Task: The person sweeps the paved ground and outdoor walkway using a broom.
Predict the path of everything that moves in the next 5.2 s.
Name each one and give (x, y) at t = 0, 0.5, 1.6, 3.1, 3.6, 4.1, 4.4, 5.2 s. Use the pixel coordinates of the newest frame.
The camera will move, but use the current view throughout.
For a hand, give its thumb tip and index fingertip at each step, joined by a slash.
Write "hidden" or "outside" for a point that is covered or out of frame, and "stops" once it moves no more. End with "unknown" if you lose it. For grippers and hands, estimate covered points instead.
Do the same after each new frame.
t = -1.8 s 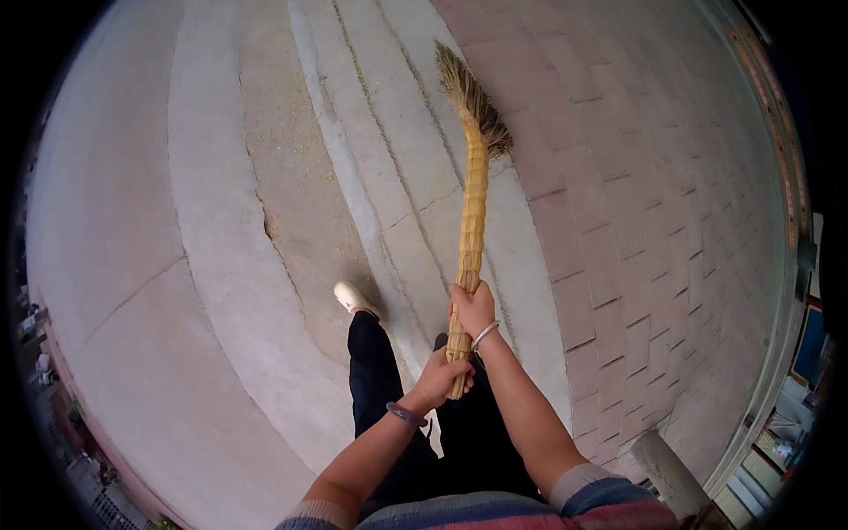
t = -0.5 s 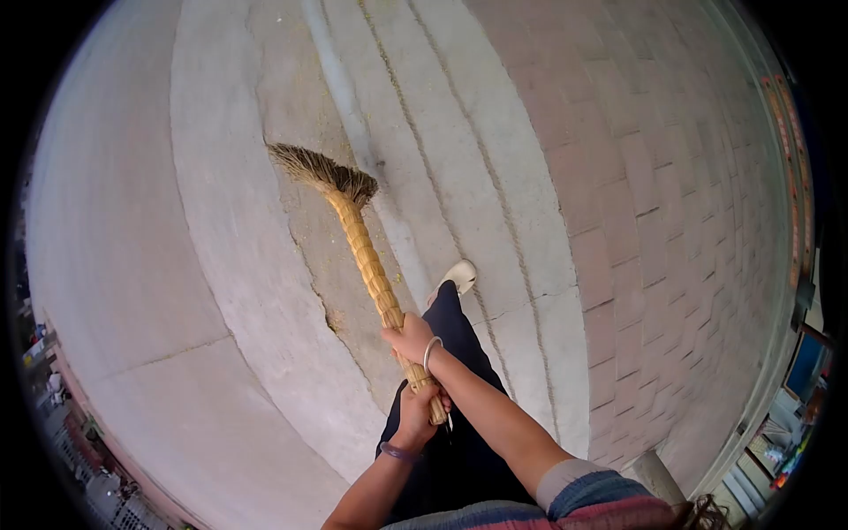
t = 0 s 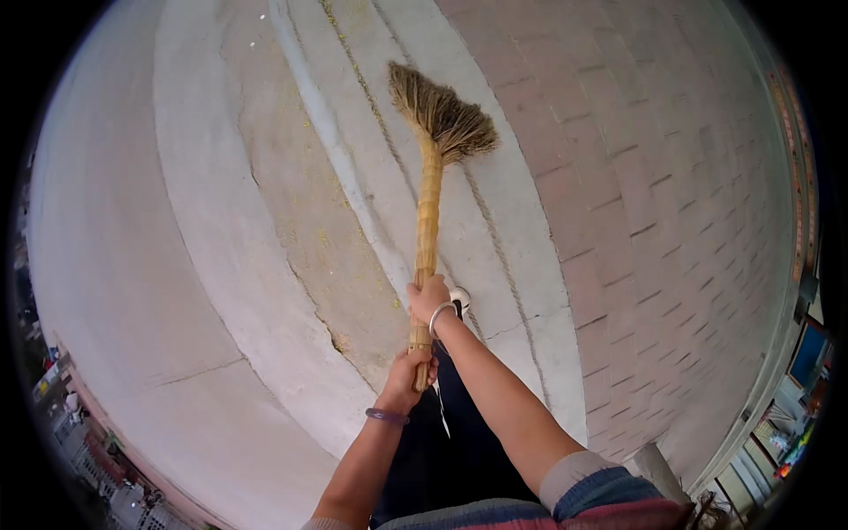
straw broom: (428, 205) (451, 72) outside (227, 65) (92, 156) (93, 300) (116, 393) (254, 524)
left hand: (428, 355)/(431, 352) (409, 228)/(413, 233) (294, 6)/(301, 10) (251, 48)/(256, 50) (88, 151)/(102, 132) (51, 294)/(51, 276) (72, 366)/(73, 347) outside
right hand: (408, 278)/(431, 279) (407, 158)/(422, 169) (282, 8)/(299, 8) (244, 86)/(256, 87) (130, 157)/(138, 157) (122, 267)/(128, 265) (131, 358)/(132, 350) (260, 505)/(264, 504)

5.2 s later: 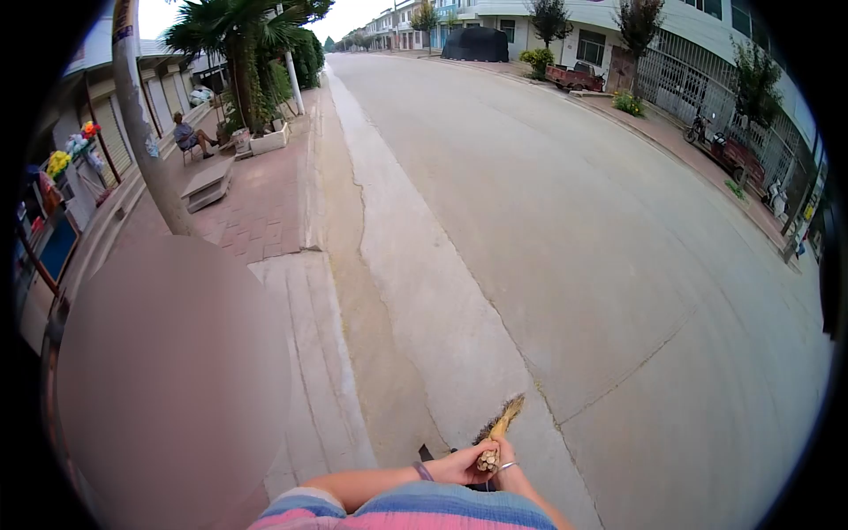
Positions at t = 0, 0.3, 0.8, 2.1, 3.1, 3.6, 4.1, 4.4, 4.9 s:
straw broom: (500, 428) (499, 314) (474, 214) (430, 120) (397, 99) (385, 96) (371, 89) (372, 86) (370, 82)
left hand: (495, 445)/(499, 454) (492, 329)/(499, 336) (471, 214)/(476, 219) (427, 121)/(429, 123) (398, 96)/(399, 97) (387, 91)/(388, 92) (373, 86)/(374, 87) (372, 84)/(372, 85) (371, 80)/(372, 81)
right hand: (494, 433)/(485, 439) (487, 334)/(483, 341) (473, 229)/(470, 234) (427, 131)/(426, 134) (397, 107)/(397, 109) (385, 102)/(385, 104) (371, 94)/(371, 96) (371, 91)/(371, 93) (369, 86)/(369, 87)

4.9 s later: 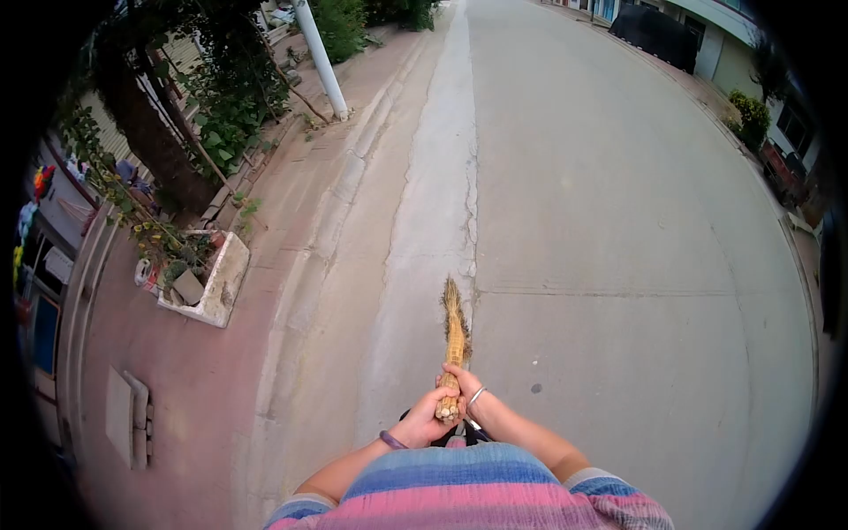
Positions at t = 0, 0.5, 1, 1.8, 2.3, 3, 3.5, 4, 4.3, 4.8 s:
straw broom: (454, 344) (479, 200) (482, 131) (455, 79) (456, 89) (438, 106) (414, 67) (398, 57) (386, 53) (369, 54)
left hand: (454, 392)/(460, 390) (473, 211)/(477, 215) (482, 129)/(484, 133) (460, 83)/(462, 86) (465, 90)/(467, 93) (467, 94)/(468, 95) (432, 66)/(433, 67) (414, 55)/(415, 56) (401, 50)/(402, 51) (381, 50)/(383, 51)
right hand: (444, 364)/(441, 373) (472, 219)/(467, 227) (474, 146)/(472, 152) (454, 92)/(454, 94) (459, 98)/(459, 99) (458, 103)/(459, 107) (423, 73)/(425, 73) (407, 61)/(407, 63) (394, 56)/(395, 57) (378, 56)/(379, 57)

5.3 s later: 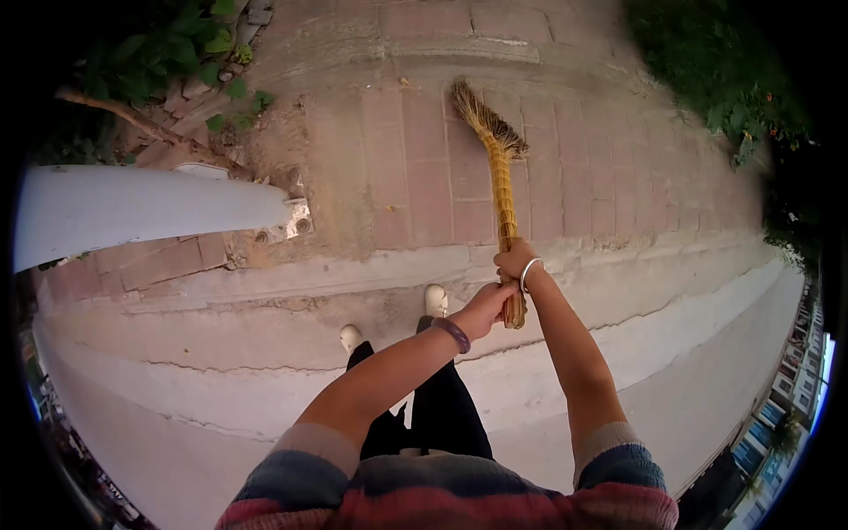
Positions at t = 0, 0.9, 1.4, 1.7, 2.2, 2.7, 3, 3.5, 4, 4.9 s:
straw broom: (502, 196) (453, 146) (452, 183) (453, 217) (434, 292) (344, 417) (357, 416) (413, 442) (284, 433) (231, 462)
left hand: (517, 282)/(521, 293) (528, 218)/(535, 220) (556, 268)/(561, 268) (542, 290)/(550, 292) (481, 385)/(483, 387) (417, 505)/(425, 497) (402, 482)/(408, 480) (418, 500)/(421, 499) (298, 480)/(300, 478) (263, 495)/(265, 494)
right hand: (499, 258)/(505, 257) (495, 204)/(501, 192) (516, 250)/(521, 237) (513, 272)/(517, 257) (459, 360)/(474, 349) (391, 481)/(399, 466) (384, 458)/(392, 446) (410, 475)/(414, 473) (291, 461)/(300, 456) (253, 485)/(257, 478)

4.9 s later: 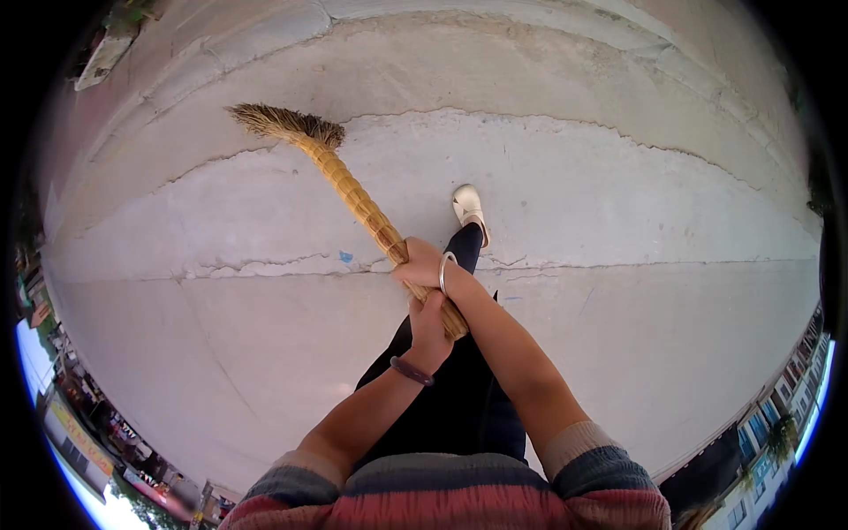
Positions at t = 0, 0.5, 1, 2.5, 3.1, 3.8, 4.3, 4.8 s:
straw broom: (355, 199) (447, 296) (186, 271) (141, 220) (138, 281) (104, 242) (87, 242) (126, 286)
left hand: (444, 288)/(448, 284) (422, 369)/(420, 373) (221, 358)/(224, 353) (143, 270)/(147, 270) (142, 333)/(146, 333) (106, 271)/(109, 272) (85, 249)/(90, 249) (75, 253)/(81, 245)
right hand: (399, 276)/(406, 262) (425, 328)/(425, 331) (209, 334)/(215, 330) (154, 251)/(159, 251) (149, 313)/(152, 314) (117, 252)/(119, 254) (89, 252)/(93, 246) (96, 263)/(101, 257)

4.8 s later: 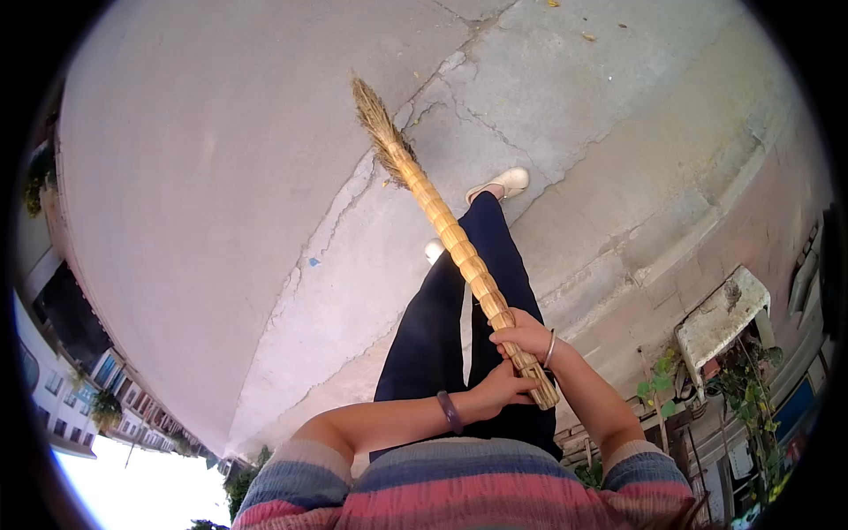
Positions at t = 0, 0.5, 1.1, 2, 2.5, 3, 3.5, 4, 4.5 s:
straw broom: (448, 228) (469, 226) (297, 266) (360, 21) outside outside outside (612, 25) (731, 82)
left hand: (540, 381)/(543, 364) (520, 358)/(526, 344) (354, 281)/(352, 277) (453, 76)/(444, 71) outside outside (646, 11)/(636, 6) (728, 144)/(709, 136) (767, 168)/(754, 157)
right hand: (492, 336)/(493, 325) (491, 300)/(493, 300) (323, 287)/(329, 287) (389, 65)/(391, 74) outside outside outside/(577, 0) (677, 100)/(667, 101) (730, 122)/(727, 122)

